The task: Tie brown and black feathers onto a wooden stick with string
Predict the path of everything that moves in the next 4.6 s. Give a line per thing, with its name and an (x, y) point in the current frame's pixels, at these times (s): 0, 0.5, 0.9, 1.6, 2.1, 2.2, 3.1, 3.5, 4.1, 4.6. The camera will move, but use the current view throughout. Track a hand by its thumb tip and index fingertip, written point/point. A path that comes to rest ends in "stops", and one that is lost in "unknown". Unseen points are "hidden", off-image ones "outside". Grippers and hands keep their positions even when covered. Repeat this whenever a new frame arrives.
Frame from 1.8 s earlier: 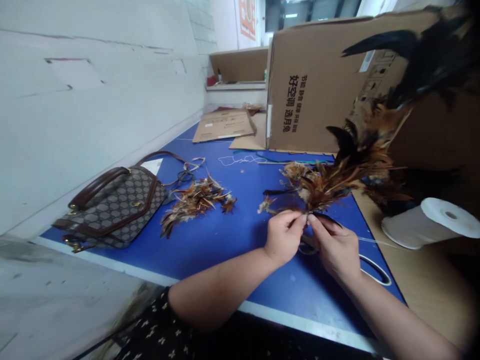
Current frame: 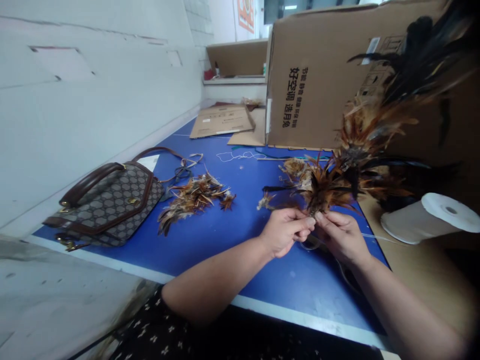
stick with brown and black feathers: (360, 140) (339, 137) (364, 147) (353, 147) (348, 143) (346, 143) (362, 136) (357, 137) (368, 143) (369, 134)
left hand: (318, 221)/(309, 225) (310, 212)/(303, 216) (303, 216)/(305, 220) (311, 218)/(314, 215) (312, 216)/(310, 216) (309, 216)/(309, 217) (315, 219)/(312, 219) (308, 216)/(309, 216) (311, 213)/(307, 216) (312, 213)/(304, 220)
right hand: (315, 218)/(318, 231) (310, 214)/(310, 214) (309, 214)/(313, 221) (314, 213)/(317, 217) (313, 213)/(313, 222) (309, 214)/(312, 223) (320, 212)/(318, 228) (312, 216)/(313, 222) (314, 213)/(311, 224) (311, 213)/(307, 217)

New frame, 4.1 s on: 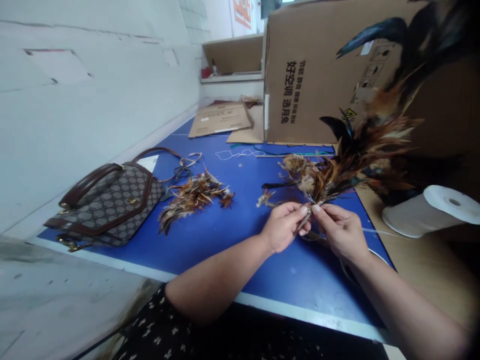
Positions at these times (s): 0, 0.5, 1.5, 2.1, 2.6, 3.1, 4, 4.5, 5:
stick with brown and black feathers: (367, 135) (369, 126) (359, 110) (342, 121) (294, 139) (253, 156) (342, 119) (361, 111) (355, 119)
small tan feather tuft: (264, 199) (264, 199) (264, 199) (264, 199) hidden hidden (263, 198) (263, 196) (275, 194)
left hand: (311, 209)/(307, 212) (311, 209)/(304, 216) (314, 214)/(307, 213) (317, 218)/(316, 211) (331, 202)/(330, 210) (184, 4)/(217, 49) (260, 200)/(261, 200) (261, 201)/(264, 201) (279, 200)/(272, 201)
right hand: (313, 208)/(311, 220) (310, 209)/(306, 213) (315, 209)/(309, 220) (318, 213)/(313, 218) (309, 226)/(305, 229) (302, 232)/(302, 239) (320, 210)/(318, 214) (330, 205)/(325, 212) (323, 207)/(317, 213)

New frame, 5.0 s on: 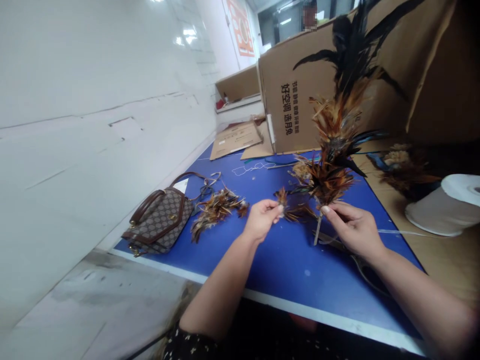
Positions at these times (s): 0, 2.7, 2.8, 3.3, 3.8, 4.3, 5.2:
stick with brown and black feathers: (337, 128) hidden (331, 136) stops
small tan feather tuft: (282, 201) (273, 220) stops
dark brown and grey feather tuft: hidden hidden (226, 195) (238, 189) (260, 193) stops
left hand: (285, 206)/(281, 208) (233, 195)/(232, 187) (229, 205)/(230, 201) (232, 196)/(232, 196) (257, 200)/(257, 193) (242, 191)/(245, 177) (249, 186)/(246, 179)

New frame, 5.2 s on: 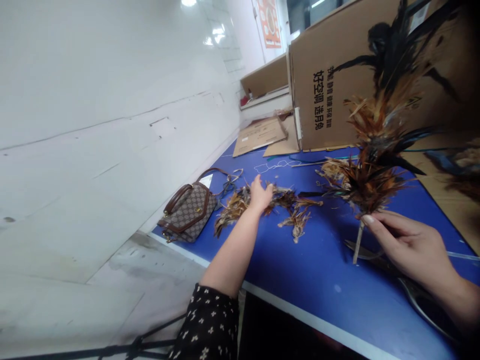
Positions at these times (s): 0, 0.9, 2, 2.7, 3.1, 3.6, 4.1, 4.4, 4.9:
stick with brown and black feathers: (377, 130) (377, 132) (377, 133) (378, 132) (381, 133) (383, 130) (380, 130) (385, 127) (385, 123)
dark brown and grey feather tuft: (282, 196) (276, 182) (284, 193) (287, 193) (289, 192) (286, 180) (276, 183) (279, 173) (276, 169)
left hand: (272, 185)/(269, 177) (268, 182)/(270, 182) (276, 193)/(276, 195) (317, 179)/(315, 168) (285, 201)/(279, 204) (287, 191)/(279, 197) (284, 193)/(277, 195) (279, 184)/(277, 183) (283, 180)/(276, 183)

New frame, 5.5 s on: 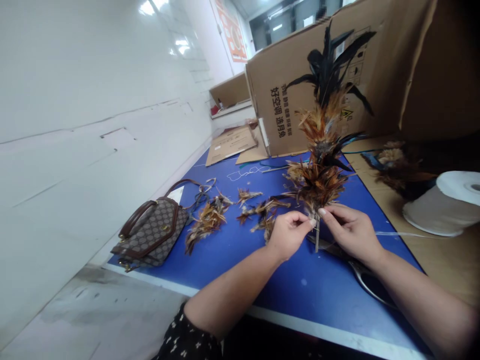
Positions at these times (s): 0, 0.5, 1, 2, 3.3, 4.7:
stick with brown and black feathers: (321, 132) (318, 135) (328, 135) (322, 137) (323, 132) (310, 145)
left hand: (319, 220)/(313, 226) (320, 223)/(321, 229) (313, 223)/(315, 231) (309, 222)/(311, 234) (303, 222)/(312, 225) (309, 225)/(316, 232)
right hand: (320, 212)/(318, 219) (318, 213)/(318, 224) (312, 215)/(313, 224) (310, 215)/(309, 222) (305, 218)/(307, 221) (310, 216)/(311, 224)

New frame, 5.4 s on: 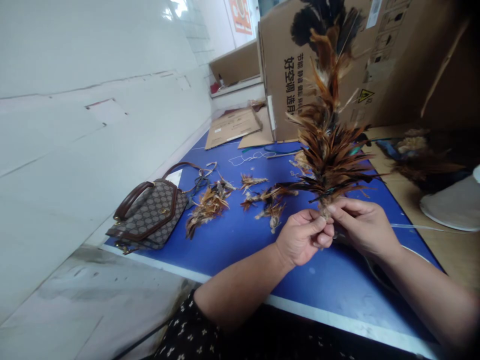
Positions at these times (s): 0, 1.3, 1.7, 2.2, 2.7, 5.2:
stick with brown and black feathers: (329, 118) (344, 117) (342, 117) (339, 123) (342, 123) (380, 111)
left hand: (330, 220)/(328, 222) (323, 211)/(317, 217) (324, 211)/(318, 217) (326, 215)/(320, 220) (325, 214)/(318, 218) (277, 192)/(272, 188)
right hand: (328, 210)/(328, 217) (317, 213)/(325, 226) (317, 209)/(323, 225) (322, 209)/(334, 226) (320, 206)/(326, 218) (336, 198)/(338, 207)

